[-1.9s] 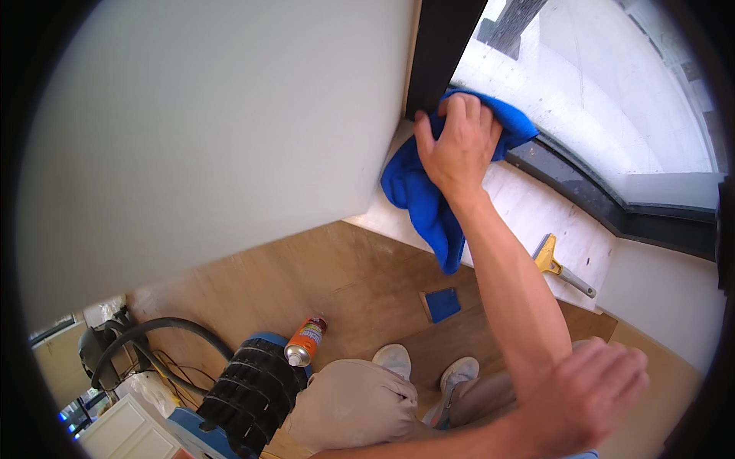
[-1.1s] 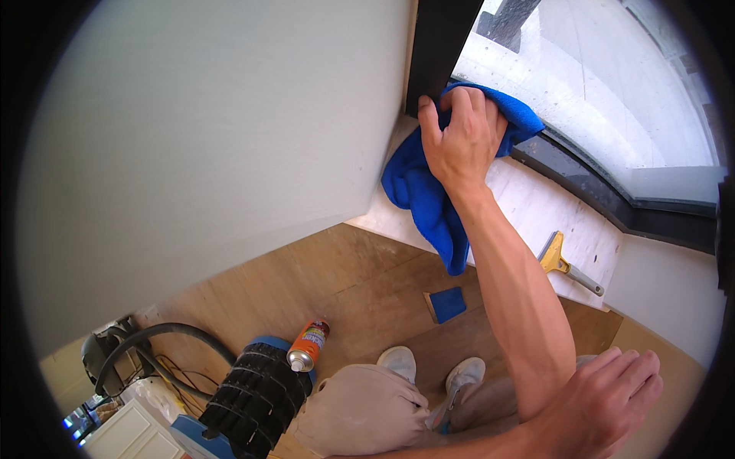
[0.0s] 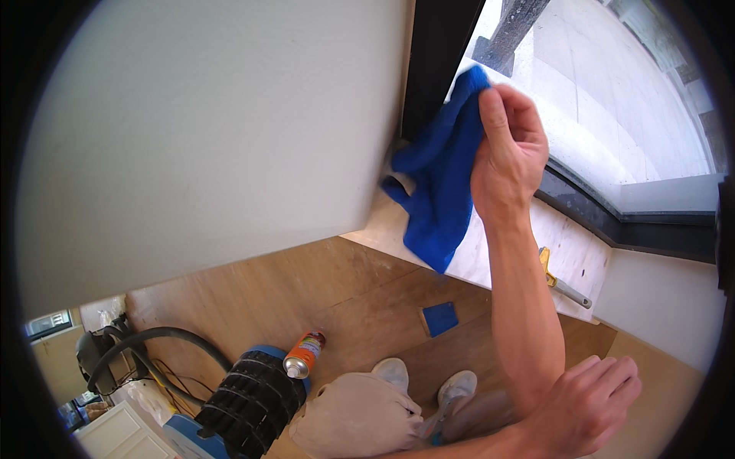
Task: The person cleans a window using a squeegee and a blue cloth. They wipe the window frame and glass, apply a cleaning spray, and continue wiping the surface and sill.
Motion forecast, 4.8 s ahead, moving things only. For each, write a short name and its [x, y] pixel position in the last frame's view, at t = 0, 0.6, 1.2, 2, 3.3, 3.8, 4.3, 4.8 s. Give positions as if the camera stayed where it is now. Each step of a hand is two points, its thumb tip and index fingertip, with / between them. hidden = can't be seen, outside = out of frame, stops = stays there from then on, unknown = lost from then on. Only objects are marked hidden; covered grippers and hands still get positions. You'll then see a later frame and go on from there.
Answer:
blue microfiber cloth: [442, 172] [413, 188] [418, 194] [416, 196] [514, 187] [513, 211] [559, 216] [529, 231]
yellow scraper with grey handle: [556, 283] [556, 283] [556, 283] [556, 283] [556, 283] [556, 283] [556, 283] [535, 277]
left hand: [624, 405]/[624, 396] [620, 355]/[621, 347] [626, 366]/[627, 364] unknown
right hand: [460, 98]/[462, 92] [412, 144]/[430, 134] [421, 145]/[435, 138] [416, 148]/[432, 138] [456, 154]/[455, 139] [522, 188]/[522, 174] [582, 217]/[582, 207] [548, 277]/[547, 267]

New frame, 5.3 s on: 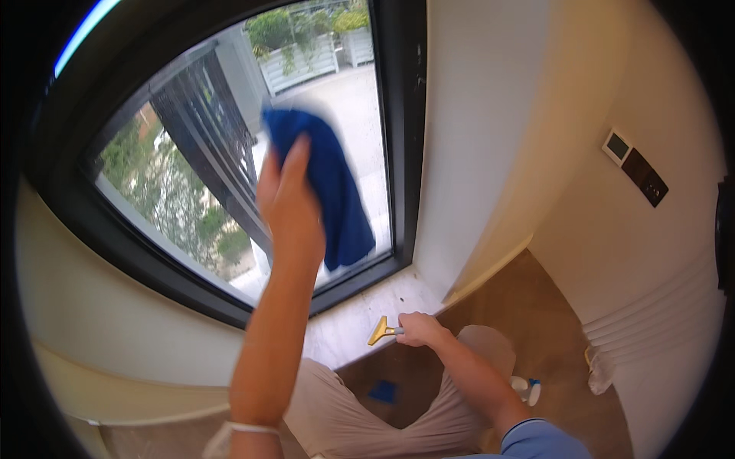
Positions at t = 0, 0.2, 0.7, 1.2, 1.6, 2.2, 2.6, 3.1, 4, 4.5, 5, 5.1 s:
blue microfiber cloth: [331, 184] [347, 117] [398, 265] [410, 245] [407, 243] [398, 235] [386, 260] [347, 300] [358, 298] [362, 294] stops
yellow scraper with grey handle: [390, 330] [401, 341] [438, 381] [432, 375] [429, 378] [429, 376] [432, 391] [422, 373] [431, 385] [416, 385] [413, 392] [412, 390]
left hand: [312, 145]/[311, 136] [393, 91]/[383, 81] [393, 263]/[390, 253] [388, 197]/[396, 215] [386, 194]/[395, 207] [373, 202]/[377, 204] [397, 266]/[391, 252] [330, 293]/[318, 283] [384, 283]/[380, 270] [388, 279]/[394, 268] [389, 273]/[394, 255] [389, 275]/[397, 260]
right hand: [401, 335]/[407, 326] [418, 346]/[423, 338] [453, 383]/[456, 371] [446, 380]/[451, 368] [443, 383]/[448, 371] [443, 378]/[447, 366] [443, 393]/[446, 379] [436, 377]/[439, 365] [443, 386]/[446, 373] [430, 384]/[433, 373] [427, 388]/[430, 378] [424, 388]/[428, 376]

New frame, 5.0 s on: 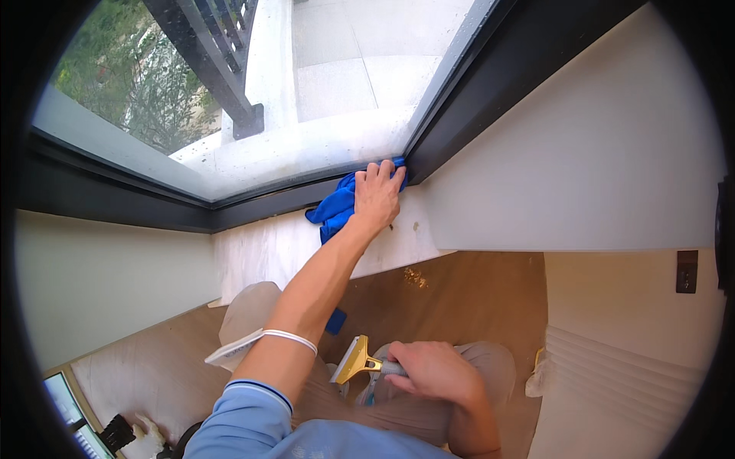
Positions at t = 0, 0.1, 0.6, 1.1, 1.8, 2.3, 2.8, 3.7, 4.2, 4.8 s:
blue microfiber cloth: [347, 202] [345, 201] [321, 221] [345, 260] [334, 293] [305, 278] hidden [359, 183] [367, 201] [319, 266]
yellow scraper with grey handle: [371, 364] [370, 361] [372, 295] [371, 236] [373, 205] [338, 258] [309, 267] [370, 354] [418, 307] [497, 77]
left hand: [388, 190]/[402, 169] [387, 193]/[404, 177] [311, 211]/[311, 179] [341, 272]/[335, 228] [285, 271]/[314, 251] [311, 245]/[301, 234] unknown
right hand: [390, 375]/[398, 360] [388, 373]/[396, 357] [389, 311]/[390, 294] [353, 245]/[352, 239] [353, 231]/[359, 224] [343, 263]/[355, 256] [321, 269]/[336, 266] [377, 352]/[389, 347] [427, 321]/[419, 327] [537, 74]/[459, 68]

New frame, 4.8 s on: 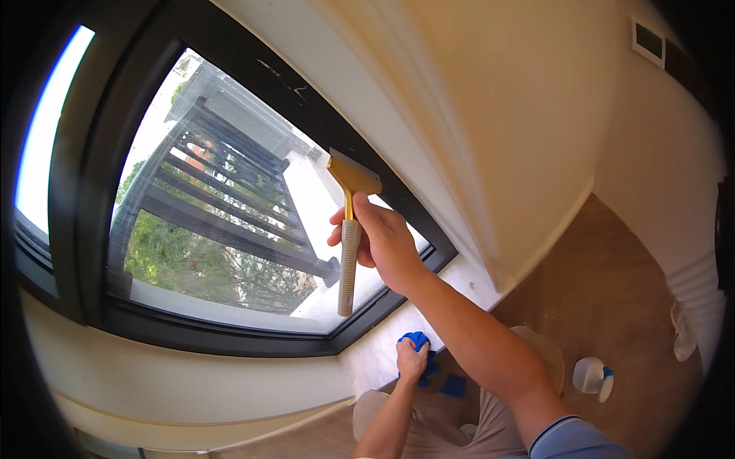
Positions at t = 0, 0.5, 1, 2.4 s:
yellow scraper with grey handle: [349, 216] [337, 204] [330, 206] [299, 184]
right hand: [362, 192]/[336, 227] [347, 179]/[325, 215] [343, 177]/[319, 214] [308, 157]/[288, 201]

